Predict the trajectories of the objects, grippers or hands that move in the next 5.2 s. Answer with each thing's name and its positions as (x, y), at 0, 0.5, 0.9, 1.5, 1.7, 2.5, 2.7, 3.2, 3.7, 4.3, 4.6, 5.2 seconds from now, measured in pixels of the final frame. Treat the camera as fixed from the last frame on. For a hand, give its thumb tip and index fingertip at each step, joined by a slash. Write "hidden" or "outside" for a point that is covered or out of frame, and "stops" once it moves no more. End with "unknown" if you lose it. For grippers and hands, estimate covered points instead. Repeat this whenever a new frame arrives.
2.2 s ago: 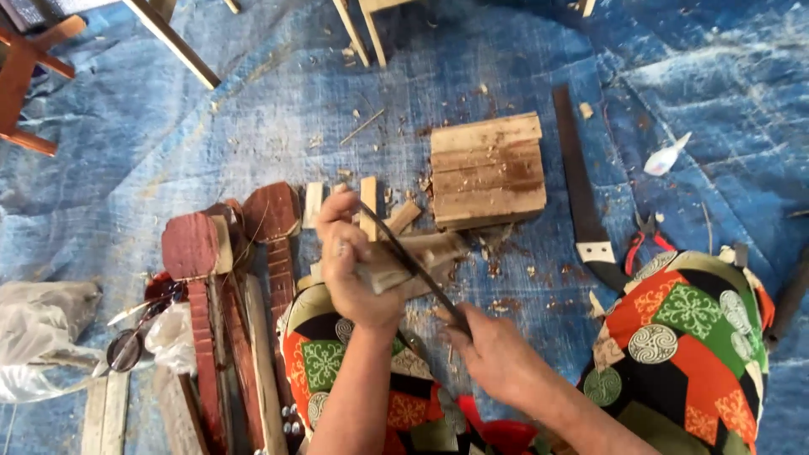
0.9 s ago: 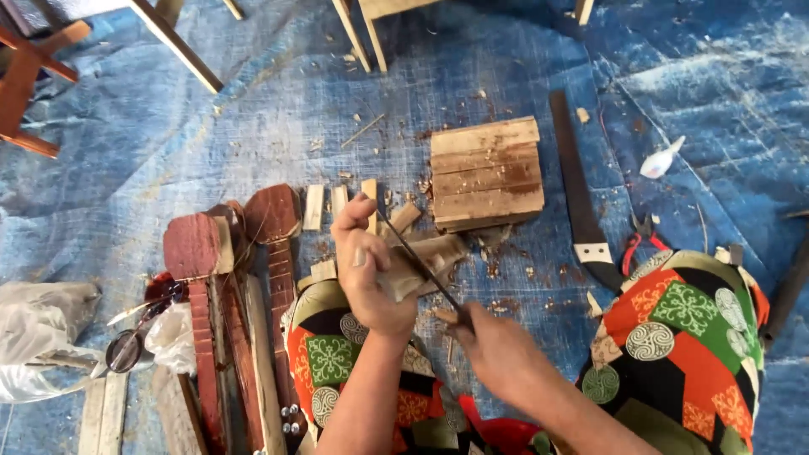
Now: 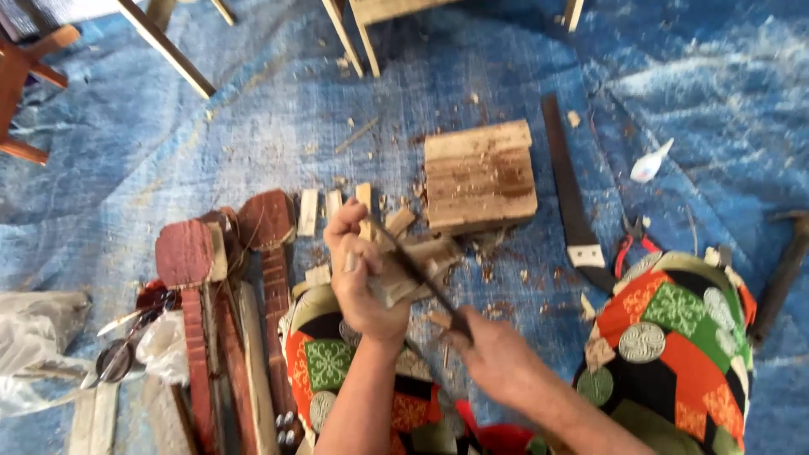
left hand: (359, 263)/(372, 274) (355, 260)/(372, 275) (351, 263)/(371, 275) (366, 270)/(390, 282) (361, 271)/(382, 287) (367, 275)/(392, 285) (366, 273)/(391, 283) (365, 269)/(389, 281) (360, 267)/(385, 283) (363, 266)/(388, 280) (360, 264)/(380, 282) (359, 263)/(381, 279)
right hand: (447, 338)/(451, 340) (458, 342)/(459, 340) (453, 343)/(458, 345) (463, 341)/(467, 345) (458, 342)/(455, 348) (465, 348)/(466, 351) (466, 341)/(466, 341) (459, 345)/(466, 344) (471, 347)/(464, 345) (469, 346)/(463, 341) (459, 338)/(463, 351) (467, 335)/(470, 338)

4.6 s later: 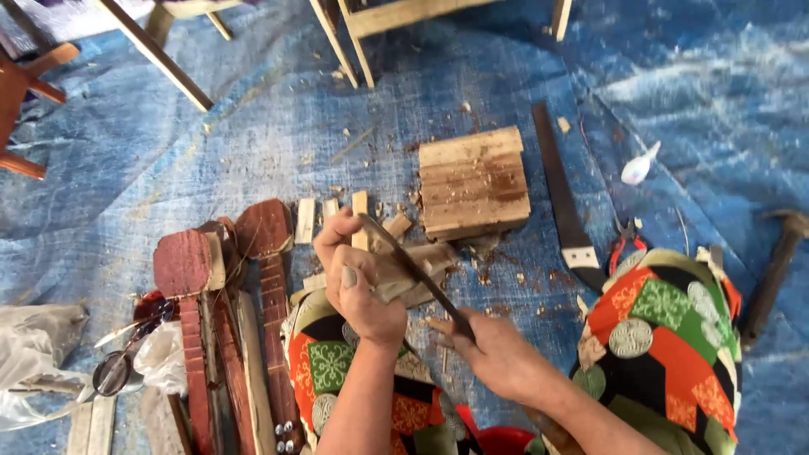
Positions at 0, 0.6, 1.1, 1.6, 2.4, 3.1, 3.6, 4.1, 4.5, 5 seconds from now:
left hand: (351, 267)/(372, 285) (350, 267)/(373, 282) (360, 272)/(383, 281) (359, 268)/(381, 282) (357, 266)/(378, 277) (356, 264)/(381, 274) (352, 264)/(380, 273) (347, 263)/(372, 275) (358, 257)/(386, 266) (347, 267)/(372, 282)
right hand: (453, 339)/(458, 353) (462, 336)/(464, 339) (459, 335)/(466, 344) (460, 343)/(459, 347) (468, 353)/(468, 343) (472, 352)/(469, 336) (461, 339)/(462, 348) (454, 340)/(460, 343) (458, 335)/(461, 343) (464, 342)/(460, 340)

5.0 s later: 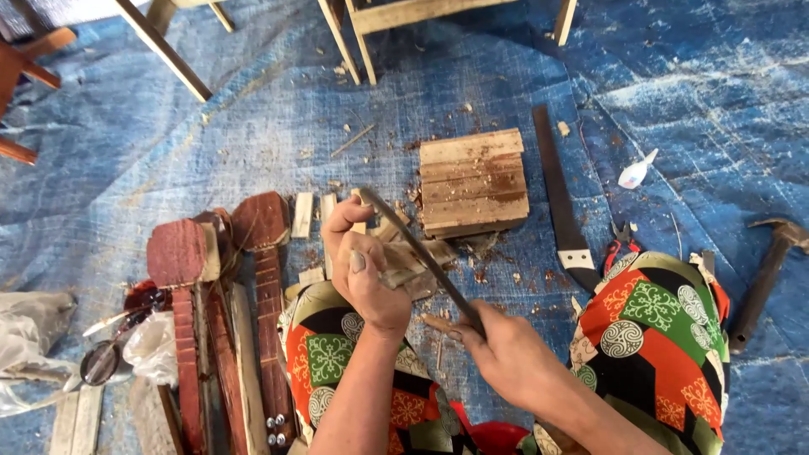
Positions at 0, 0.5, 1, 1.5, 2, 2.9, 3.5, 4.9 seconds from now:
right hand: (467, 335)/(462, 333) (451, 334)/(465, 347) (436, 327)/(462, 343) (458, 320)/(461, 323) (472, 335)/(465, 327) (458, 325)/(463, 336) stops

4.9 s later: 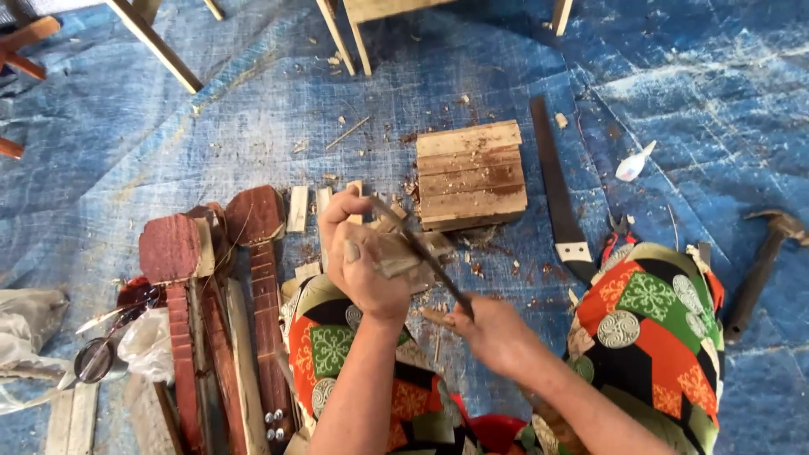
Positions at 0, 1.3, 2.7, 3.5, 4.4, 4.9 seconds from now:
right hand: (453, 315)/(458, 331) (452, 315)/(458, 332) (453, 322)/(461, 336) (459, 323)/(460, 335) (463, 330)/(461, 335) (461, 321)/(460, 333)

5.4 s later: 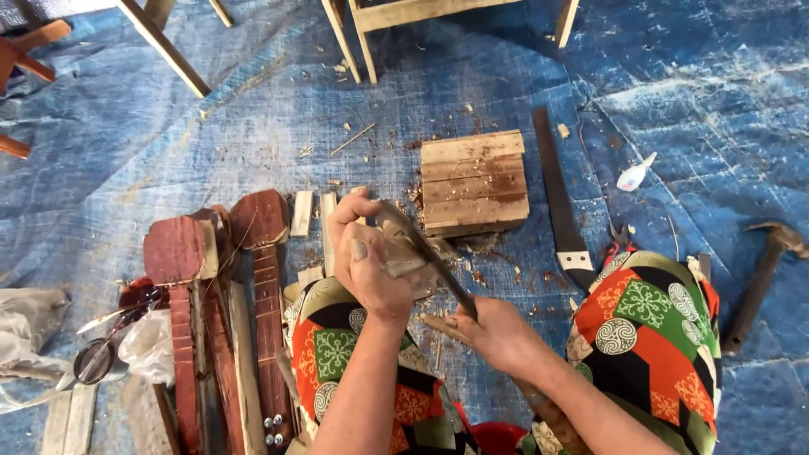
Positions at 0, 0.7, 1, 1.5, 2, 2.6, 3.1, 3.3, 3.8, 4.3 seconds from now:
left hand: (360, 245)/(384, 254) (353, 231)/(380, 254) (362, 236)/(387, 253) (363, 235)/(387, 248) (349, 229)/(377, 254) (345, 233)/(373, 254) (354, 236)/(378, 248) (354, 240)/(377, 252) (344, 229)/(371, 253) (349, 234)/(384, 248)

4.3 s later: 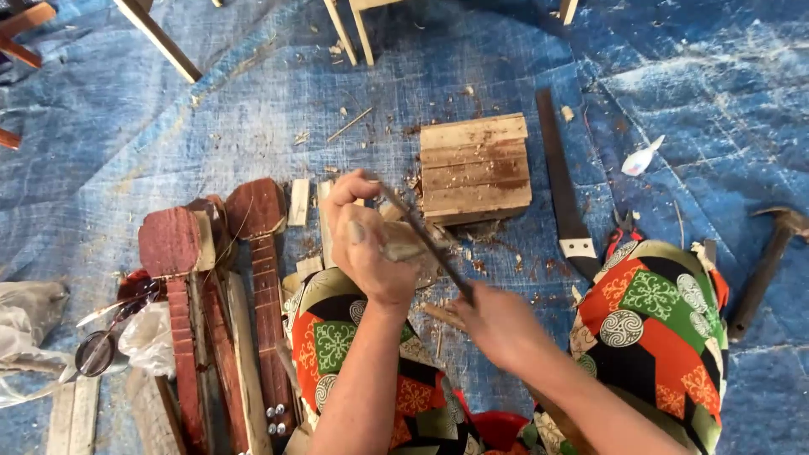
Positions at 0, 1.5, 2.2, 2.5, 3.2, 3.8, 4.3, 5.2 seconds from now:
left hand: (351, 225)/(387, 240) (338, 222)/(365, 247) (349, 225)/(368, 243) (351, 232)/(371, 248) (337, 229)/(368, 250) (352, 237)/(371, 253) (357, 231)/(378, 250) (339, 239)/(361, 260)
right hand: (453, 311)/(459, 312) (455, 310)/(456, 318) (461, 312)/(463, 316) (458, 311)/(463, 323) (458, 307)/(463, 309) (457, 311)/(463, 328) (463, 315)/(463, 325) (466, 322)/(463, 324)

